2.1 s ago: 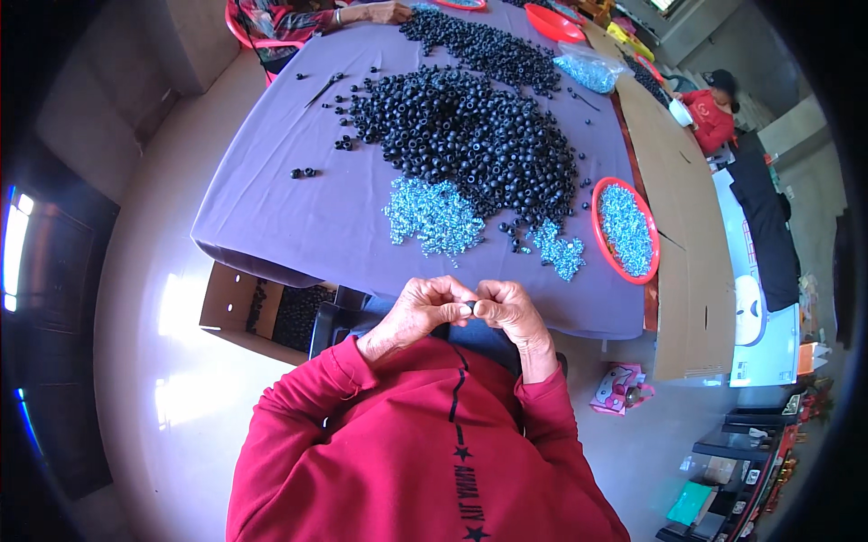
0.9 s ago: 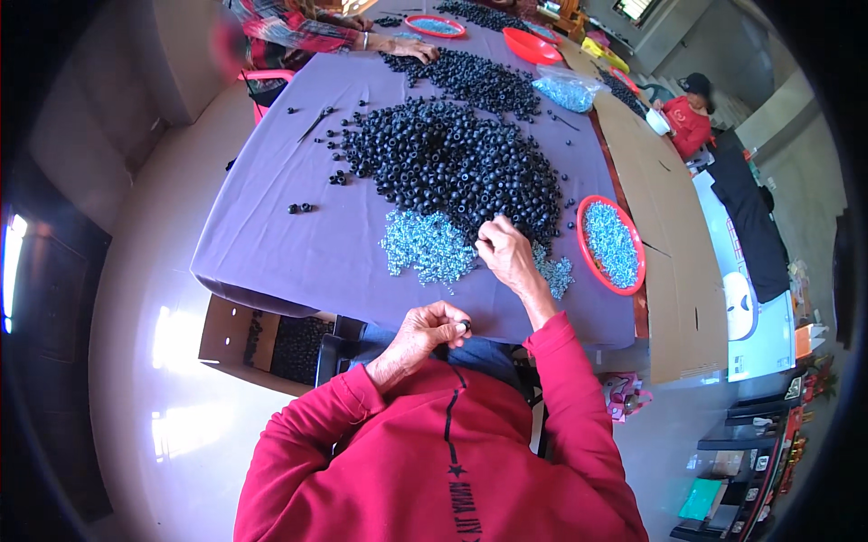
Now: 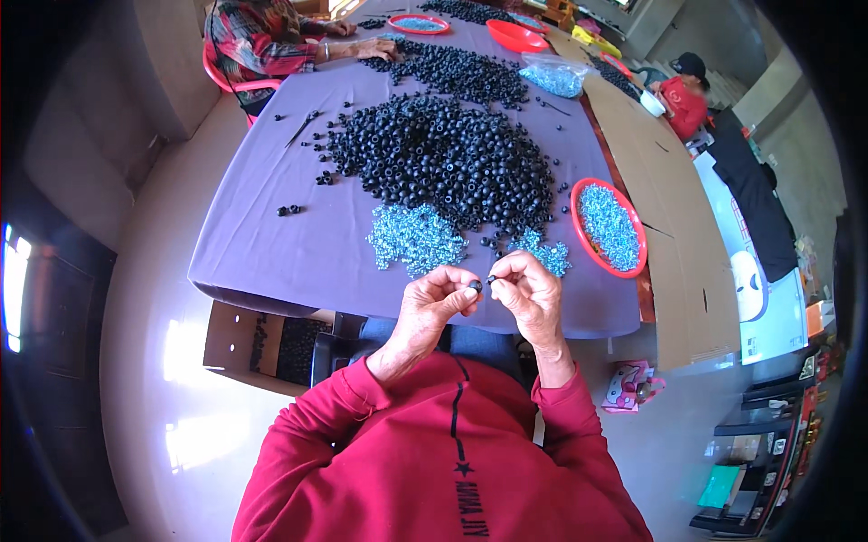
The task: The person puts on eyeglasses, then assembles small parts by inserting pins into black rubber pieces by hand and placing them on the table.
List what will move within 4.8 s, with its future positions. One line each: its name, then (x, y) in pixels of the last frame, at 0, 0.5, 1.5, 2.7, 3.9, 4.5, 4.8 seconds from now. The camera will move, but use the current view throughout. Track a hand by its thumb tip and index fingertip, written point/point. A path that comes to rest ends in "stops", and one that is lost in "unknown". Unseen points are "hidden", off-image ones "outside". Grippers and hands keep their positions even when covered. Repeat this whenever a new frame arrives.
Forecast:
black rubber piece: (475, 285) (463, 285) hidden hidden (288, 218) stops
black rubber piece: hidden hidden hidden hidden (461, 239) (481, 251) (490, 259)
small metal pin: hidden hidden hidden hidden (486, 237) (498, 253) hidden
left hand: (472, 291)/(474, 282) (467, 291)/(467, 284) (458, 314)/(460, 310) (316, 181)/(311, 177) (457, 243)/(460, 233) (471, 250)/(482, 243) (480, 259)/(488, 252)
right hand: (496, 282)/(498, 276) (481, 289)/(485, 283) (464, 310)/(469, 319) (477, 298)/(481, 288) (492, 237)/(493, 233) (511, 254)/(512, 251) (506, 257)/(508, 253)

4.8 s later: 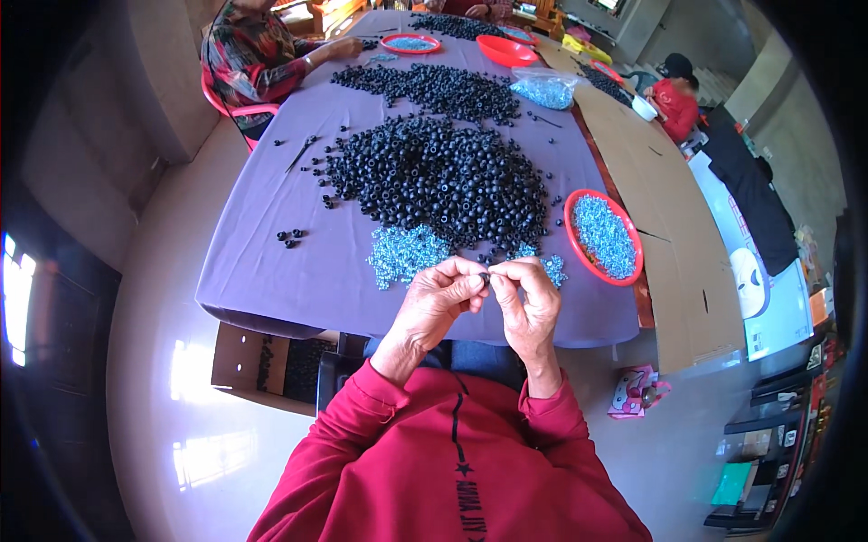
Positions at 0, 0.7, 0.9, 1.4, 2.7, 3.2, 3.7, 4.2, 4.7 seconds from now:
black rubber piece: (484, 278) (479, 278) (395, 235) (443, 250) (462, 266) (469, 272) (480, 276) (486, 283) hidden
left hand: (475, 278)/(482, 271) (470, 279)/(474, 272) (393, 243)/(396, 232) (437, 257)/(441, 246) (461, 273)/(459, 262) (469, 278)/(468, 268) (479, 282)/(480, 273) (486, 287)/(486, 285) (498, 296)/(497, 293)
right hand: (499, 276)/(501, 271) (538, 301)/(534, 290) (523, 279)/(520, 275) (472, 246)/(473, 245) (481, 268)/(480, 261) (484, 273)/(482, 266) (493, 277)/(495, 269) (490, 302)/(496, 276) (495, 295)/(502, 286)

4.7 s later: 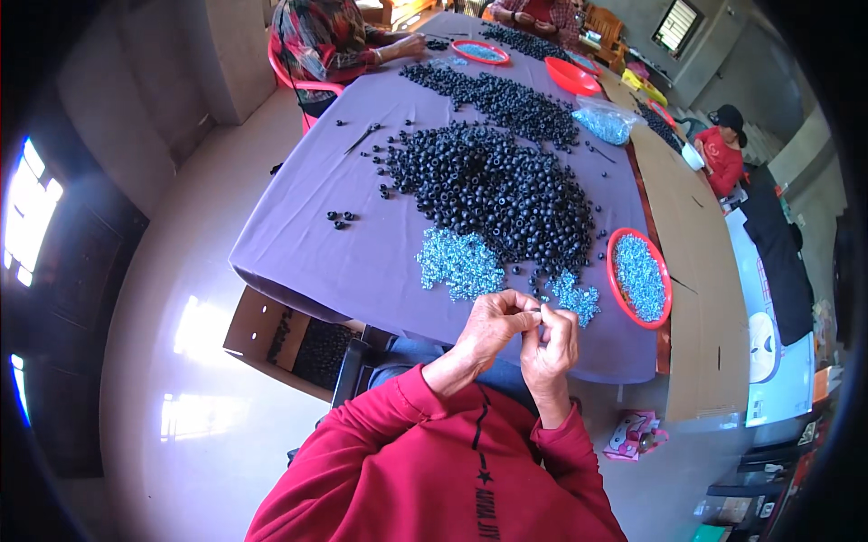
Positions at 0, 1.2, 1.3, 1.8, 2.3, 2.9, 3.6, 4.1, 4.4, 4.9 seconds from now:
black rubber piece: hidden (508, 287) (503, 291) (348, 238) stops
black rubber piece: hidden hidden hidden hidden hidden hidden (397, 269) (446, 267) (468, 330) (459, 323)
left hand: (539, 315)/(538, 312) (492, 287)/(495, 283) (488, 288)/(491, 287) (346, 241)/(341, 233) (368, 162)/(364, 161) (399, 235)/(392, 228) (399, 274)/(389, 265) (443, 271)/(446, 263) (466, 333)/(471, 324) (456, 328)/(461, 320)
right hand: (536, 315)/(546, 307) (496, 301)/(517, 282) (490, 305)/(509, 287) (513, 322)/(520, 312) (513, 323)/(515, 316) (418, 181)/(419, 178) (372, 165)/(370, 162) (524, 263)/(519, 260) (535, 309)/(531, 310) (481, 316)/(488, 312)

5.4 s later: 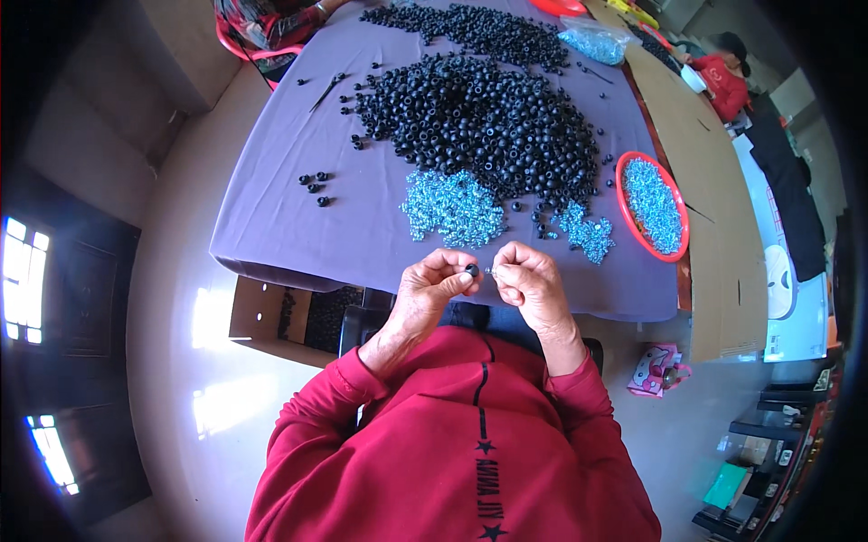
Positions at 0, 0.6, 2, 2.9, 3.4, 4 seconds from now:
black rubber piece: (471, 270) (475, 280) (561, 267) (568, 268) (565, 268) (560, 276)
left hand: (468, 276)/(470, 265) (475, 291)/(474, 275) (556, 280)/(560, 260) (562, 279)/(563, 266) (558, 280)/(560, 265) (552, 280)/(553, 271)
right hand: (500, 268)/(503, 273) (487, 275)/(493, 284) (582, 267)/(582, 260) (576, 274)/(580, 266) (573, 276)/(579, 268) (553, 276)/(569, 265)

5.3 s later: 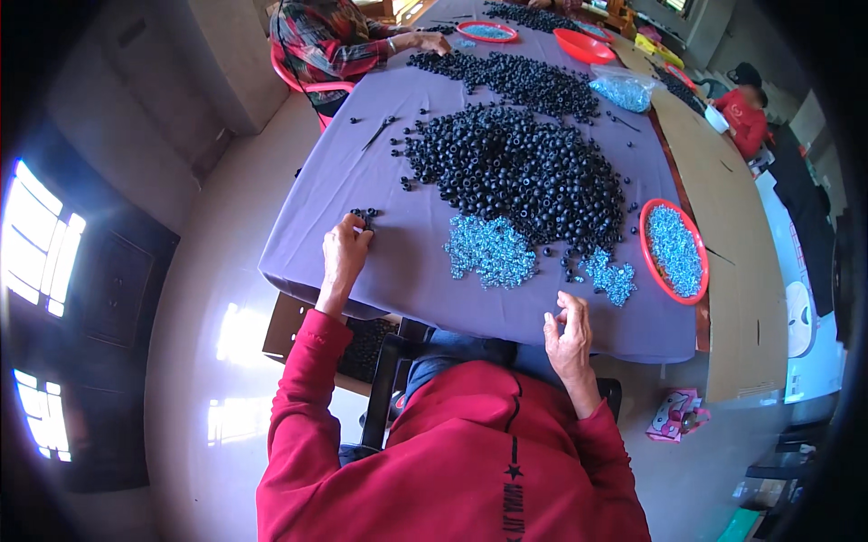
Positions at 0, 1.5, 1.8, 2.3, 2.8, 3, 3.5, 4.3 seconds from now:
black rubber piece: hidden (510, 301) (515, 327) (514, 332) (513, 325) (513, 314) (519, 281) (523, 288)
left hand: (370, 234)/(361, 227) (507, 300)/(515, 296) (511, 325)/(516, 323) (510, 330)/(513, 326) (509, 325)/(512, 321) (509, 314)/(514, 310) (515, 284)/(517, 279) (521, 293)/(524, 282)
right hand: (551, 316)/(564, 293) (544, 276)/(546, 270) (552, 277)/(553, 268) (531, 276)/(537, 271) (532, 274)/(537, 266) (531, 271)/(536, 265) (550, 264)/(551, 259) (537, 293)/(533, 288)

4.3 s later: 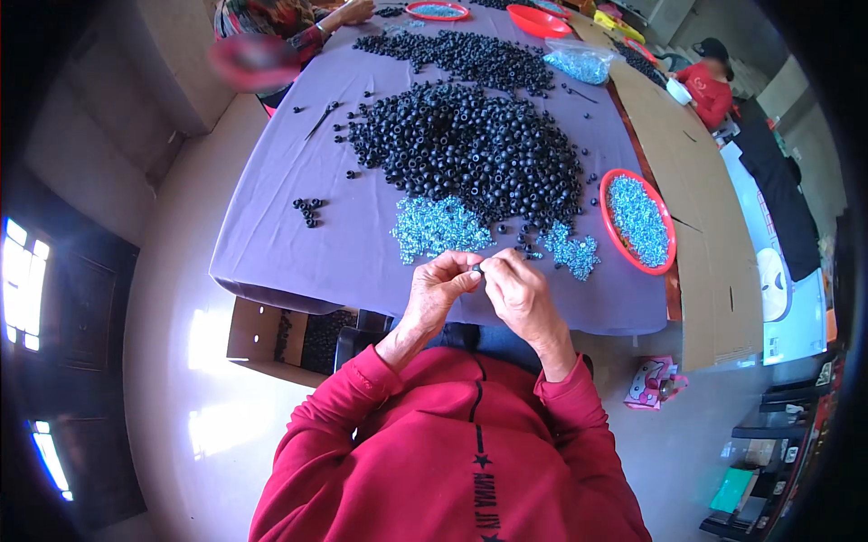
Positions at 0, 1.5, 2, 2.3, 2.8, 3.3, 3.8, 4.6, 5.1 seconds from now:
black rubber piece: (477, 268) (476, 280) (479, 285) (479, 286) (486, 300) (397, 259) (325, 227) (318, 230) (313, 231)
black rubber piece: (351, 173) (351, 173) (351, 173) (351, 173) (351, 173) (351, 173) (351, 173) (404, 200) (453, 226)
left hand: (476, 274)/(478, 262) (474, 284)/(476, 276) (478, 290)/(479, 282) (480, 293)/(479, 283) (478, 300)/(484, 295) (476, 303)/(478, 300) (325, 232)/(322, 226) (346, 175)/(342, 169) (450, 232)/(445, 220)
right hand: (492, 273)/(487, 268) (508, 271)/(508, 269) (496, 284)/(495, 281) (489, 287)/(490, 282) (485, 304)/(492, 290) (479, 305)/(487, 301) (495, 244)/(498, 239) (501, 243)/(499, 237) (509, 251)/(512, 245)

